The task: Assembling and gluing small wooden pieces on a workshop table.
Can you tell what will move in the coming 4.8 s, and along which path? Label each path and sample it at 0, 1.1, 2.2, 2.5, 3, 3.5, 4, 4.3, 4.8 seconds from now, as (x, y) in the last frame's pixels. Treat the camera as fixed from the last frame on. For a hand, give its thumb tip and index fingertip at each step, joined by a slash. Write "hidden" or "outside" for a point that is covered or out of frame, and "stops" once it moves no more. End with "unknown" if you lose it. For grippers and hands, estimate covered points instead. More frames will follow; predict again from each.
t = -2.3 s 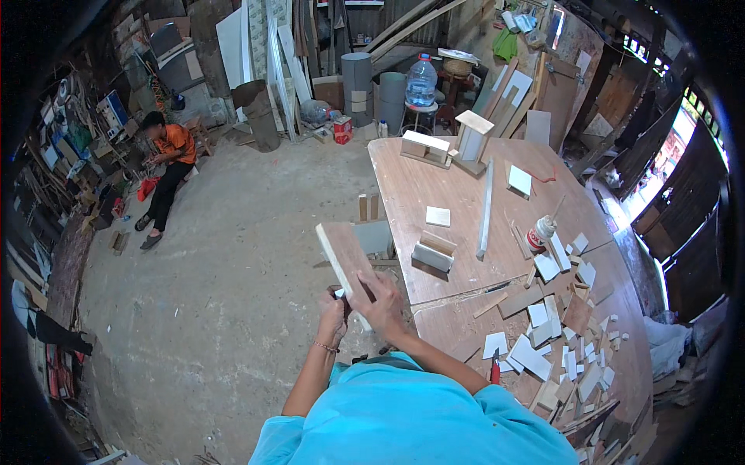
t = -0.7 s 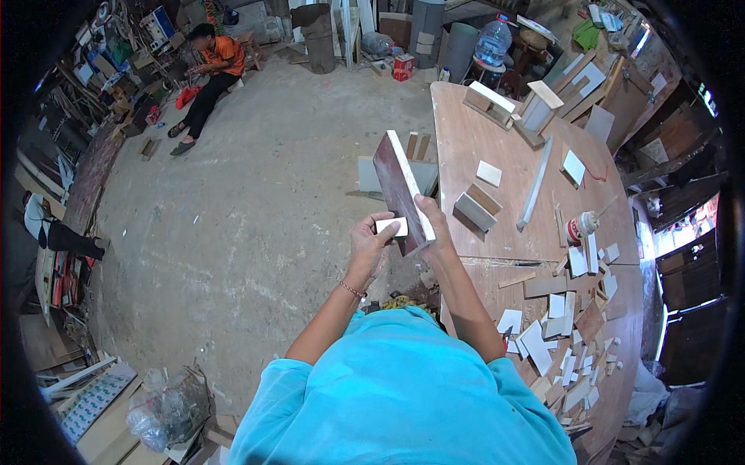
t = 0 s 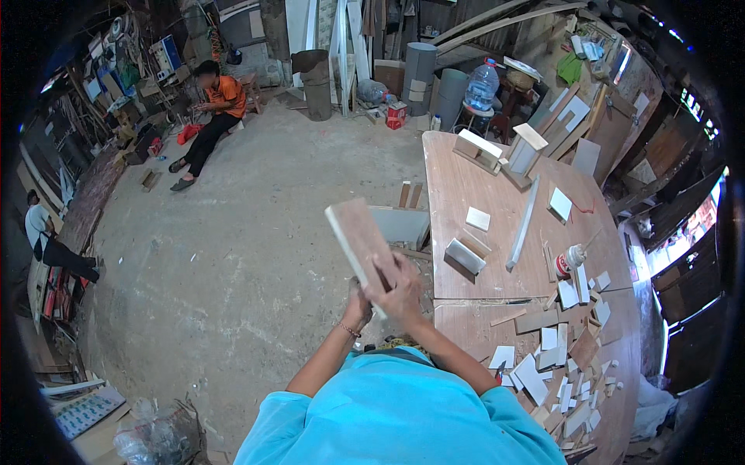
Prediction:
wooden sanding board with maroon sandpaper: (364, 252) (415, 224) (404, 233) (405, 232) (404, 234) (391, 234) (395, 231) (390, 237) (378, 244)
small white wooden piece: hidden (392, 270) (387, 269) (383, 266) (383, 263) (374, 257) (368, 257) (365, 266) (373, 269)
left hand: (361, 269)/(376, 274) (392, 258)/(394, 268) (392, 268)/(389, 261) (387, 268)/(386, 263) (382, 265)/(382, 262) (370, 257)/(372, 254) (376, 262)/(371, 251) (381, 263)/(373, 261) (382, 268)/(373, 264)
right hand: (372, 278)/(382, 253) (421, 232)/(420, 228) (425, 244)/(409, 243) (418, 244)/(410, 240) (404, 252)/(414, 239) (415, 243)/(398, 244) (415, 246)/(402, 243) (404, 254)/(398, 241) (388, 269)/(394, 247)

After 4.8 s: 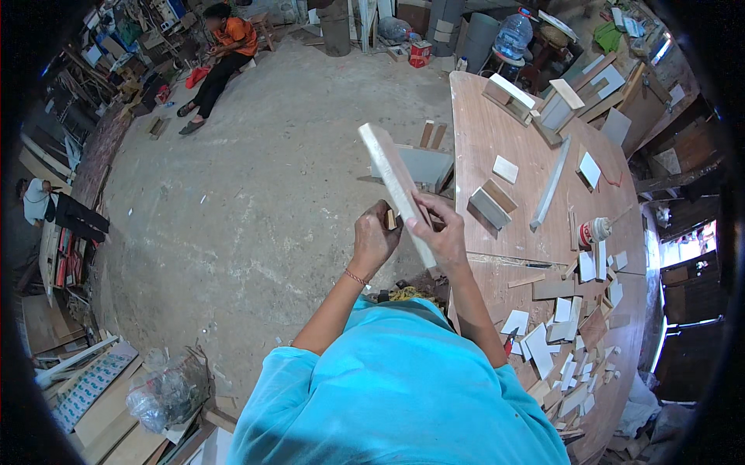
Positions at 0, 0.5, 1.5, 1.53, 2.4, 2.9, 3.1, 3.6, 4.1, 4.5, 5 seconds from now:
wooden sanding board with maroon sandpaper: (399, 192) (395, 188) (361, 197) (354, 204) (364, 192) (354, 206) (365, 195) (375, 184) (382, 186) (380, 185) (382, 197)
left hand: (402, 218)/(392, 213) (407, 241)/(405, 234) (379, 235)/(376, 232) (375, 234)/(372, 231) (381, 233)/(378, 232) (379, 236)/(376, 232) (384, 240)/(382, 237) (389, 233)/(386, 232) (394, 239)/(391, 237) stops
right hand: (409, 222)/(416, 197) (402, 217)/(415, 194) (369, 225)/(378, 201) (365, 232)/(374, 207) (371, 221)/(383, 198) (366, 233)/(378, 208) (372, 225)/(385, 200) (376, 213)/(388, 192) (384, 213)/(398, 193) (383, 211)/(397, 193) (385, 225)/(398, 206)

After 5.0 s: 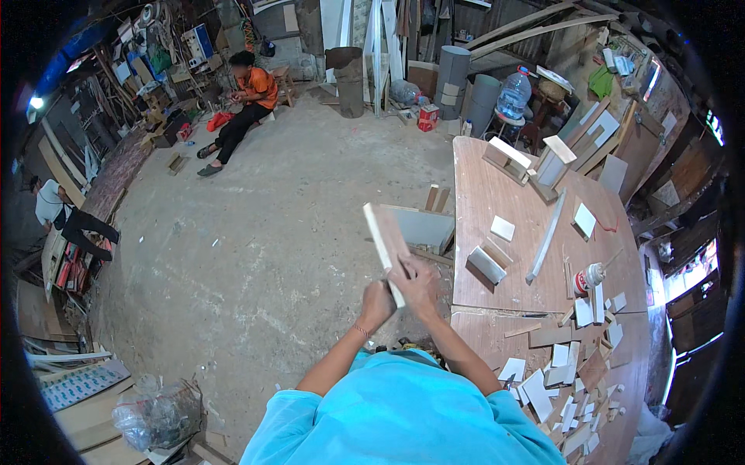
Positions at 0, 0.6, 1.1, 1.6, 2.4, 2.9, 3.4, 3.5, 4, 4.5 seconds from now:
wooden sanding board with maroon sandpaper: (388, 250) (416, 235) (413, 238) (395, 246) (398, 244) (394, 252) (387, 260) (395, 250) (415, 247) (414, 243)
small white wooden piece: hidden (400, 269) (396, 264) (395, 273) hidden hidden hidden hidden (399, 287) (406, 281)
left hand: (396, 293)/(394, 290) (404, 280)/(403, 272) (402, 271)/(397, 266) (400, 279)/(396, 269) (399, 291)/(397, 287) (400, 291)/(398, 287) (400, 286)/(400, 283) (405, 290)/(403, 285) (403, 278)/(407, 283) (404, 283)/(404, 279)
right hand: (389, 275)/(401, 259) (426, 243)/(419, 244) (430, 246)/(418, 246) (406, 263)/(404, 250) (399, 266)/(411, 252) (399, 276)/(411, 259) (394, 283)/(406, 264) (398, 276)/(411, 257) (418, 261)/(422, 252) (412, 263)/(423, 252)

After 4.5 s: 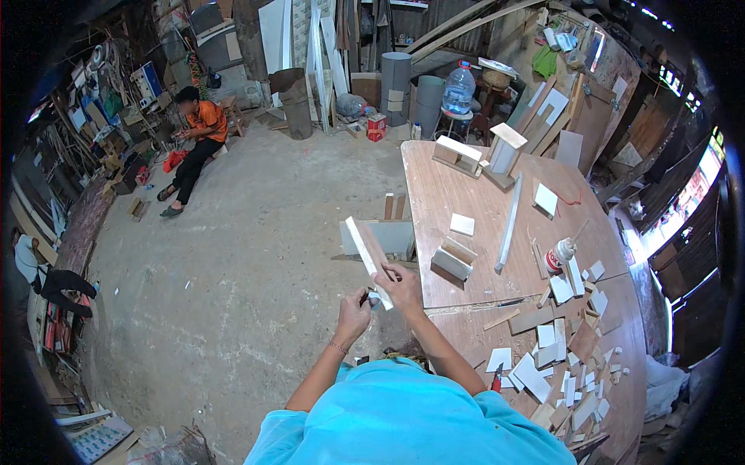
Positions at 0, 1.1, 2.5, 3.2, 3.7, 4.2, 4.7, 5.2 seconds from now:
wooden sanding board with maroon sandpaper: (371, 260) (357, 280) (371, 268) (351, 278) (356, 280) (370, 270) (373, 262) (354, 268)
small white wooden piece: (371, 298) (346, 296) (359, 293) hidden hidden (361, 297) (357, 286) (351, 291)
left hand: (370, 300)/(369, 296) (348, 296)/(349, 295) (356, 296)/(355, 295) (350, 297)/(349, 295) (354, 300)/(353, 297) (361, 300)/(359, 298) (355, 292)/(352, 292) (352, 286)/(350, 288)
right hand: (373, 280)/(383, 267) (360, 300)/(373, 280) (371, 288)/(384, 273) (356, 299)/(368, 282) (360, 298)/(373, 283) (368, 291)/(380, 276) (372, 278)/(385, 265) (362, 282)/(368, 272)

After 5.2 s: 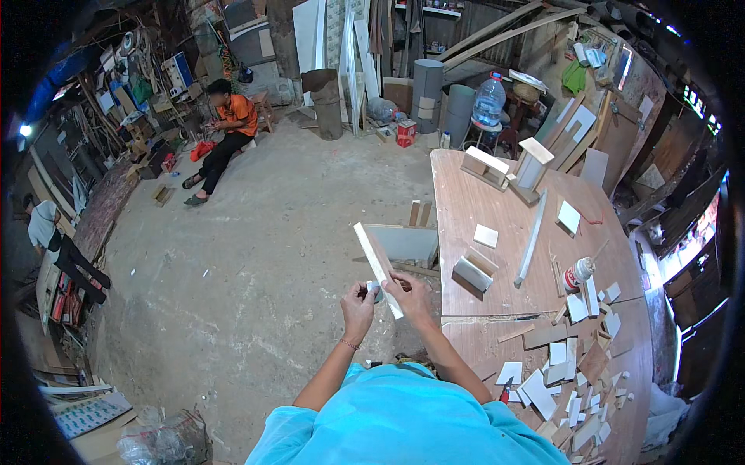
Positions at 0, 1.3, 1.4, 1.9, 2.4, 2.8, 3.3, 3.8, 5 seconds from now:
wooden sanding board with maroon sandpaper: (378, 269) (370, 275) (371, 274) (374, 272) (366, 281) (378, 269) (375, 274) (368, 278) (400, 260)
small white wooden piece: (372, 291) (367, 299) (367, 299) (371, 300) (373, 301) (375, 301) (375, 307) hidden hidden
left hand: (375, 286)/(373, 288) (359, 284)/(368, 292) (359, 285)/(370, 292) (365, 286)/(372, 289) (361, 286)/(371, 283) (368, 288)/(376, 289) (371, 289)/(381, 288) (371, 289)/(378, 288) (388, 287)/(396, 295)
right hand: (385, 283)/(392, 274) (375, 296)/(387, 281) (375, 296)/(387, 281) (376, 294)/(390, 278) (371, 303)/(383, 287) (378, 291)/(390, 278) (379, 293)/(390, 280) (376, 297)/(386, 283) (400, 278)/(406, 270)

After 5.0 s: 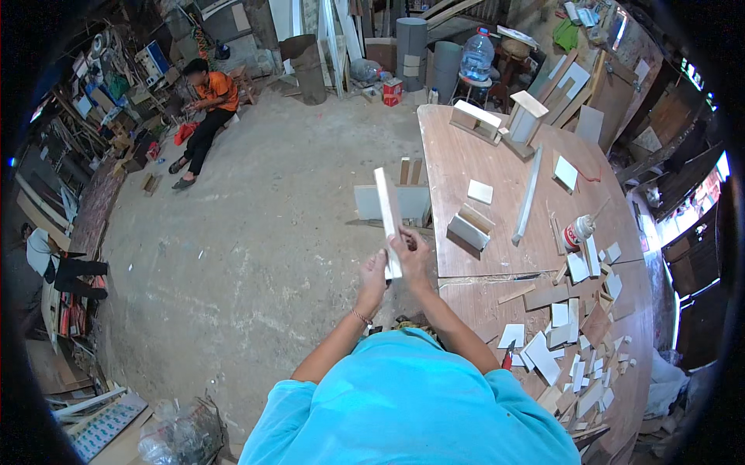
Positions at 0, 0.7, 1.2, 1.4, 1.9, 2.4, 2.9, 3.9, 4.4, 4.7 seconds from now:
wooden sanding board with maroon sandpaper: (389, 222) (365, 240) (361, 247) (387, 222) (378, 223) (380, 223) (377, 230) (398, 223) (378, 230) (403, 216)
small white wooden piece: hidden hidden hidden (385, 269) (379, 265) hidden hidden (372, 244) (368, 255) (374, 249)
left hand: (379, 252)/(387, 260) (366, 253)/(373, 253) (359, 252)/(370, 255) (377, 254)/(386, 263) (372, 254)/(381, 263) (372, 254)/(381, 259) (369, 250)/(378, 258) (377, 245)/(373, 242) (373, 255)/(373, 251) (372, 252)/(372, 251)
right hand: (390, 241)/(397, 232) (374, 258)/(385, 244) (372, 262)/(377, 253) (385, 237)/(392, 232) (379, 241)/(388, 235) (378, 245)/(390, 234) (381, 247)/(387, 241) (411, 232)/(403, 230) (382, 253)/(396, 231) (396, 238)/(411, 221)

